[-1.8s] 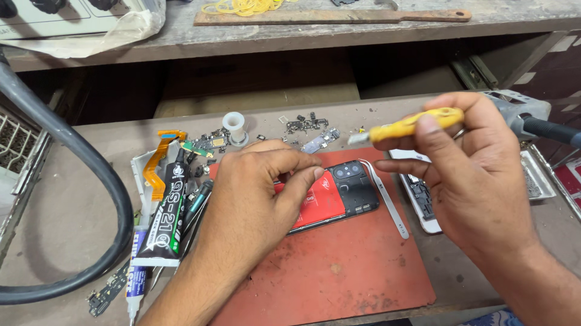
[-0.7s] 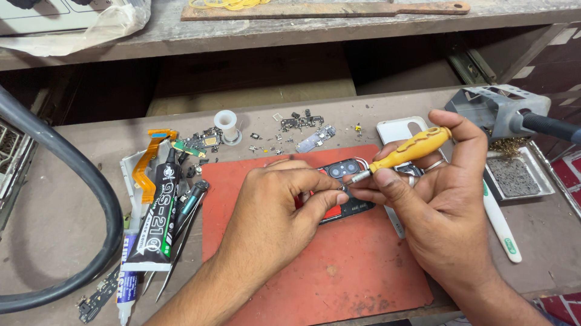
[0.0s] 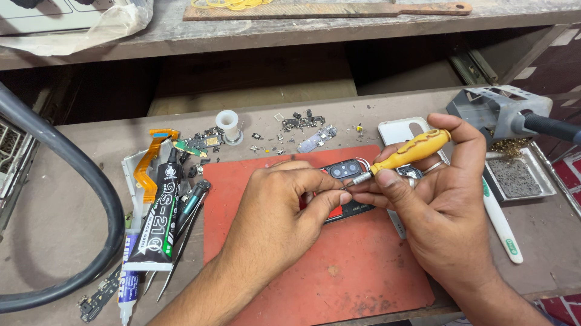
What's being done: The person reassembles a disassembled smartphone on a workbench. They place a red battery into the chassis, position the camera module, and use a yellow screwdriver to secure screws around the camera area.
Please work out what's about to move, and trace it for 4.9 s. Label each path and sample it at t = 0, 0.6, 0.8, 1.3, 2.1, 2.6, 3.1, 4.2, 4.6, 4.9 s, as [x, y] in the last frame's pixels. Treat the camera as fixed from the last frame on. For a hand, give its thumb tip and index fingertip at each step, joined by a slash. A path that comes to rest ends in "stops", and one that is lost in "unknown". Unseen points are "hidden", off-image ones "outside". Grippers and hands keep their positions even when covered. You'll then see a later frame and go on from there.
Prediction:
yellow screwdriver: [397, 159] [412, 149] [422, 136] [410, 143] [400, 144] [377, 135] [384, 137] [385, 142] [390, 144] [391, 143]
left hand: [342, 198]/[336, 196] [331, 190]/[321, 184] [324, 196]/[312, 194] [325, 198]/[312, 196] [324, 200]/[312, 199] [324, 200]/[313, 196] [325, 202]/[311, 200] [324, 198]/[314, 196] stops
right hand: [388, 174]/[427, 117] [409, 159]/[450, 106] [415, 150]/[454, 86] [404, 164]/[446, 107] [394, 161]/[431, 109] [392, 139]/[393, 104] [403, 120]/[401, 102] [408, 130]/[406, 112] [408, 122]/[412, 105] [417, 122]/[414, 105]

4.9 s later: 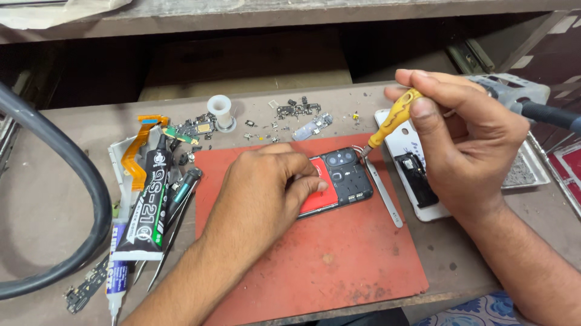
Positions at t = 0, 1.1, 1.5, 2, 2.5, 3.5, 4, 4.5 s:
yellow screwdriver: [389, 124] [388, 115] [388, 116] [385, 127] [388, 123] [384, 125] [387, 129] [379, 134]
left hand: [319, 182]/[309, 180] [322, 175]/[312, 177] [319, 179]/[307, 176] [319, 180]/[305, 179] [316, 174]/[309, 176] [314, 180]/[306, 173] [321, 182]/[295, 180] [324, 187]/[298, 187]
right hand: [417, 102]/[414, 84] [415, 106]/[413, 79] [416, 109]/[411, 86] [407, 106]/[408, 85] [414, 102]/[412, 85] [408, 108]/[409, 92] [406, 110]/[410, 92] [399, 114]/[402, 96]

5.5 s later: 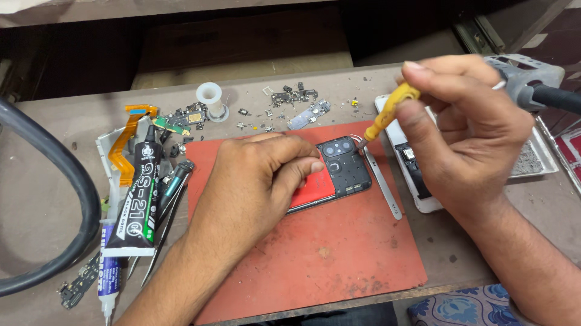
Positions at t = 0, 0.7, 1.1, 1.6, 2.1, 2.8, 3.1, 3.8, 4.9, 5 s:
yellow screwdriver: [386, 115] [394, 92] [409, 92] [385, 117] [383, 118] [382, 118] [416, 92] [422, 126] [409, 146] [410, 147]
left hand: [322, 161]/[316, 154] [317, 165]/[318, 157] [315, 158]/[320, 142] [330, 162]/[301, 132] [328, 162]/[299, 131] [331, 161]/[302, 121] [320, 169]/[321, 143] [319, 174]/[323, 160] stops
right hand: [404, 103]/[410, 75] [384, 114]/[423, 38] [397, 107]/[450, 26] [373, 134]/[408, 71] [367, 136]/[399, 73] [366, 137]/[397, 68] [404, 116]/[455, 37] [418, 136]/[464, 77] [412, 158]/[443, 104] [432, 152]/[449, 116]

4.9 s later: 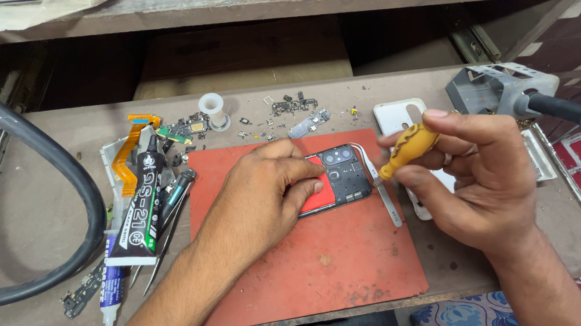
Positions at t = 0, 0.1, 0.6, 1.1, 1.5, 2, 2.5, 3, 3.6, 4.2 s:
right hand: [405, 169]/[433, 117] [425, 163]/[439, 128] [415, 157]/[420, 131] [433, 146]/[444, 121] [433, 152]/[436, 116] [430, 147]/[429, 128] [432, 146]/[438, 120] [442, 146]/[442, 118] [438, 148]/[435, 122] [432, 150]/[440, 122]

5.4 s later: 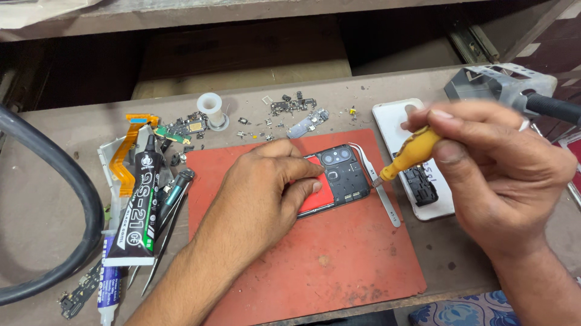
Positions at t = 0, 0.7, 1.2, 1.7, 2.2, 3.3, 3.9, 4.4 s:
right hand: [442, 144]/[439, 125] [438, 152]/[439, 132] [427, 149]/[435, 123] [438, 146]/[438, 125] [433, 150]/[438, 125] [432, 147]/[440, 122] [442, 145]/[443, 127] [433, 141]/[436, 121]

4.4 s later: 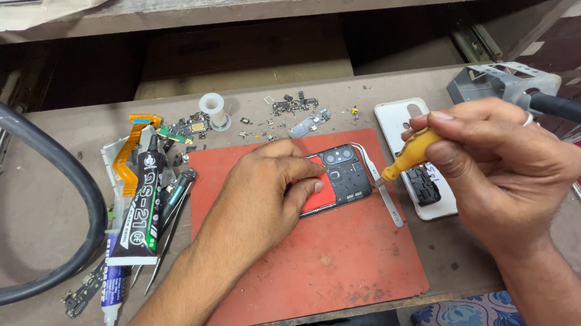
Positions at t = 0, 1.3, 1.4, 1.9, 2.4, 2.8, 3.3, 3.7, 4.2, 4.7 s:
yellow screwdriver: [407, 158] [413, 130] [416, 128] [384, 119] [272, 114] [222, 130] [248, 118] [346, 118] [364, 122] [384, 112]
left hand: [318, 184]/[320, 172] [312, 186]/[320, 172] [308, 193]/[318, 171] [251, 205]/[254, 181] [234, 211]/[234, 188] [234, 213]/[233, 189] [233, 213]/[233, 191] [276, 169]/[274, 136] [285, 150]/[283, 147] [276, 142]/[280, 140]
right hand: [433, 140]/[436, 121] [409, 148]/[442, 85] [411, 136]/[446, 69] [381, 125]/[396, 90] [268, 124]/[275, 100] [219, 138]/[229, 123] [241, 130]/[252, 106] [350, 116]/[356, 97] [366, 124]/[377, 106] [385, 110]/[399, 93]

